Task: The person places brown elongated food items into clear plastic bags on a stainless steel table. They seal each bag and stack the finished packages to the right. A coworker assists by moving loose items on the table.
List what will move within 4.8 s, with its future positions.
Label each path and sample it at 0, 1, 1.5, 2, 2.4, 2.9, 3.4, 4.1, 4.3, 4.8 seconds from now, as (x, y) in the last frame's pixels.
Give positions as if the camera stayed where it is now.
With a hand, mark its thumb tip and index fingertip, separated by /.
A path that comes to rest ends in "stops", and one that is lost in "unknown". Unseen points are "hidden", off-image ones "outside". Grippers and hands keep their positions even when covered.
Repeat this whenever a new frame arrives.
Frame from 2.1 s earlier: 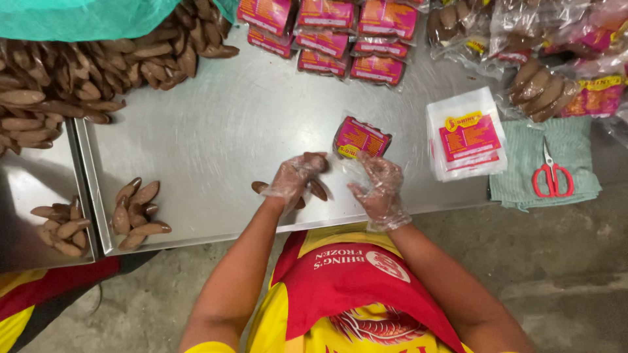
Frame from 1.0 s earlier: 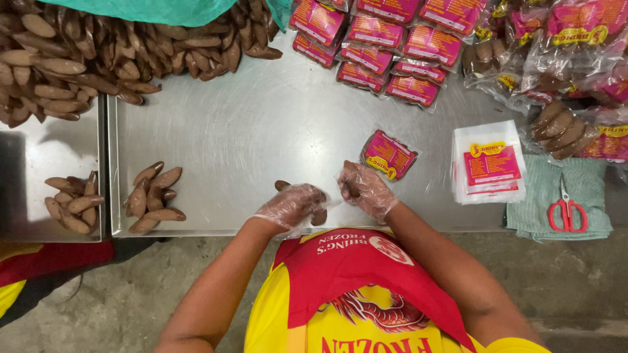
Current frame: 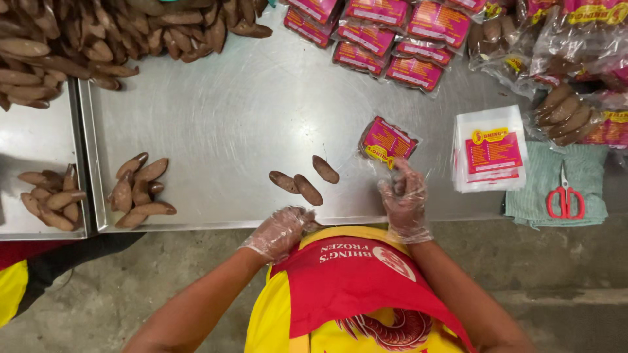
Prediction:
pink-labeled plastic bag of sausages: (389, 143) (397, 139) (402, 151) stops
brown sausage piece: (326, 169) (326, 169) (326, 169) (338, 174) (357, 172) (341, 172) (370, 204) hidden hidden hidden
brown sausage piece: (308, 189) (308, 189) (308, 189) (308, 189) (308, 189) (308, 189) (308, 189) (308, 189) (308, 189) (322, 193)
left hand: (301, 232)/(313, 211) (388, 173)/(389, 167) (370, 186)/(371, 178) (336, 208)/(348, 178) (371, 179)/(364, 175) (358, 169)/(358, 167) (372, 212)/(373, 196) (385, 175)/(390, 169) (381, 178)/(390, 174) (328, 198)/(330, 194)
right hand: (380, 183)/(395, 160) (394, 174)/(396, 161) (415, 179)/(419, 168) (405, 183)/(406, 171) (405, 181)/(403, 173) (403, 182)/(410, 160) (400, 182)/(399, 169) (398, 188)/(398, 177) (395, 184)/(400, 178) (391, 178)/(404, 166)

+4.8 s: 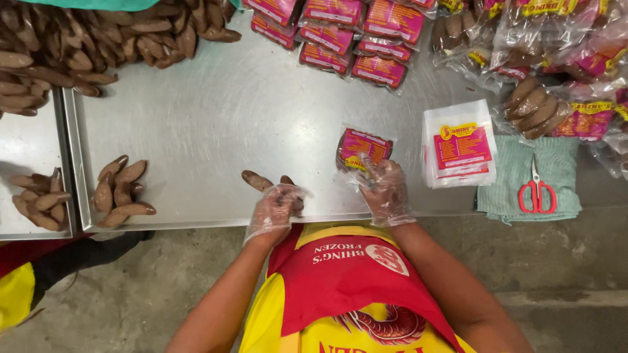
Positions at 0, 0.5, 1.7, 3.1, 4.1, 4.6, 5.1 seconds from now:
pink-labeled plastic bag of sausages: (364, 151) (366, 151) (355, 142) (362, 143) (360, 150) (366, 152) (375, 164)
brown sausage piece: (290, 192) (298, 187) (332, 175) hidden hidden hidden hidden
brown sausage piece: (258, 181) (258, 181) (258, 181) (282, 184) hidden hidden hidden
left hand: (294, 196)/(297, 193) (302, 203)/(300, 172) (337, 193)/(339, 181) (277, 197)/(285, 184) (347, 185)/(345, 184) (337, 171)/(344, 155) (362, 158)/(366, 156)
right hand: (360, 176)/(371, 164) (365, 175)/(364, 155) (343, 168)/(332, 155) (367, 173)/(369, 155) (366, 181)/(372, 155) (382, 178)/(380, 154) (391, 170)/(388, 143)

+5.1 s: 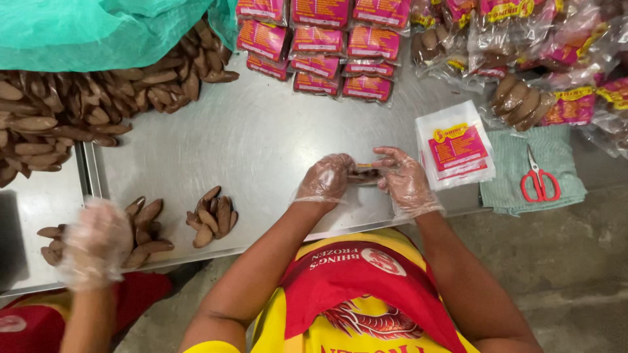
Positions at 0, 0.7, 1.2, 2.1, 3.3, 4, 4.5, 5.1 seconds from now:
pink-labeled plastic bag of sausages: (365, 173) (358, 159) (331, 192) (312, 193) (311, 203) (320, 196) (255, 144) (232, 1)
left hand: (351, 168)/(355, 166) (332, 173)/(334, 156) (329, 172)/(337, 166) (309, 196)/(310, 194) (312, 219)/(315, 208) (321, 201)/(318, 190) (262, 142)/(256, 141) (241, 12)/outside
right hand: (383, 177)/(375, 152) (378, 142)/(362, 131) (336, 170)/(326, 168) (326, 190)/(325, 188) (320, 212)/(317, 193) (342, 181)/(342, 169) (383, 202)/(384, 186) (382, 205)/(382, 195)

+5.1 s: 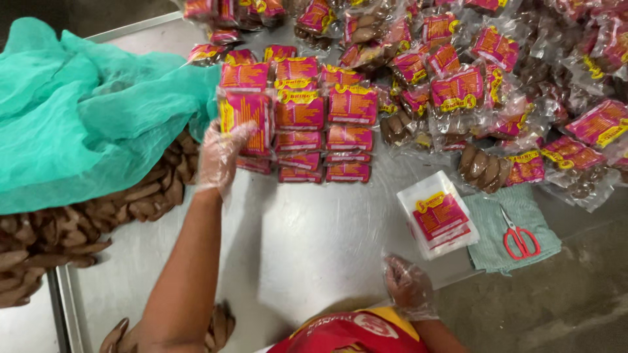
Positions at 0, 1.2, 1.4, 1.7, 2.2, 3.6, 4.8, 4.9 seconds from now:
pink-labeled plastic bag of sausages: (245, 123) (265, 59) (261, 54) (254, 48) hidden hidden hidden hidden
clear plastic bag with pink label: hidden hidden hidden hidden hidden (435, 208) (312, 262) (302, 268)
left hand: (250, 127)/(241, 115) (242, 75)/(248, 59) (236, 73)/(256, 61) (209, 111)/(207, 111) (156, 273)/(154, 272) (433, 231)/(430, 204) (311, 258)/(292, 235) (297, 269)/(292, 241)
right hand: (388, 269)/(386, 260) (389, 278)/(388, 265) (389, 272)/(388, 261) (388, 265)/(388, 259) (406, 263)/(408, 260) (439, 215)/(440, 211) (314, 273)/(318, 265) (310, 265)/(321, 265)

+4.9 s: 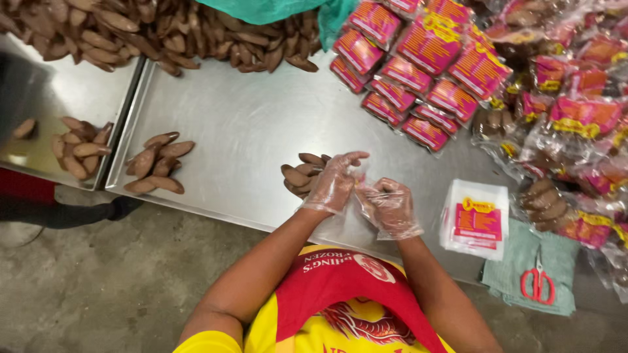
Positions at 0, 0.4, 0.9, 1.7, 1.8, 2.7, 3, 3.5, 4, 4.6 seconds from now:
clear plastic bag with pink label: (357, 186) (372, 148) (402, 166) (396, 180) stops
brown sausage piece: hidden hidden (290, 161) (356, 226) (368, 232) (373, 173) hidden hidden hidden hidden
brown sausage piece: (326, 193) (326, 193) (326, 193) (326, 193) (326, 193) (326, 193) (328, 193) (367, 216) hidden hidden
left hand: (360, 181)/(369, 156) (348, 164)/(357, 154) (294, 167)/(300, 164) (357, 232)/(358, 232) (370, 238)/(370, 231) (366, 187)/(363, 187) (327, 198)/(332, 190) (375, 218)/(366, 212) (376, 194)/(374, 193) (317, 176)/(320, 175)
right hand: (361, 190)/(370, 196) (376, 176)/(369, 164) (395, 189)/(386, 181) (381, 199)/(375, 185) (385, 201)/(376, 184) (381, 195)/(373, 184) (388, 200)/(377, 179) (388, 199)/(384, 178) (386, 197)/(381, 186) (396, 200)/(390, 175)

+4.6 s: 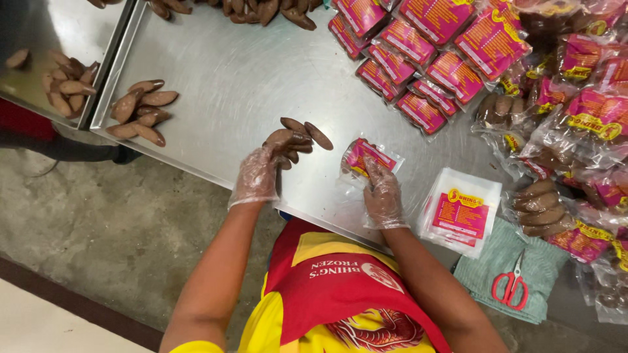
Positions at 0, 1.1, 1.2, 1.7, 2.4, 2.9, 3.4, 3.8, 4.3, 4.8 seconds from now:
clear plastic bag with pink label: (369, 161) (371, 163) (373, 164) (372, 176) (366, 170) (363, 175) (370, 165) (364, 175) (368, 168) (371, 179)
brown sausage piece: (280, 137) (280, 137) (280, 137) (271, 137) (346, 201) (355, 196) hidden hidden hidden hidden
left hand: (283, 147)/(289, 146) (363, 184)/(364, 183) (362, 185)/(365, 181) (280, 145)/(275, 134) (336, 214)/(340, 197) (354, 202)/(354, 198) (349, 184)/(352, 188) (353, 195)/(356, 194) (287, 154)/(270, 144) (303, 185)/(305, 180)
right hand: (369, 184)/(367, 157) (367, 201)/(361, 178) (367, 201)/(362, 176) (382, 199)/(375, 185) (378, 187)/(368, 177) (362, 160)/(352, 152) (340, 187)/(328, 174) (367, 146)/(350, 142) (347, 206)/(356, 172) (363, 205)/(370, 186)

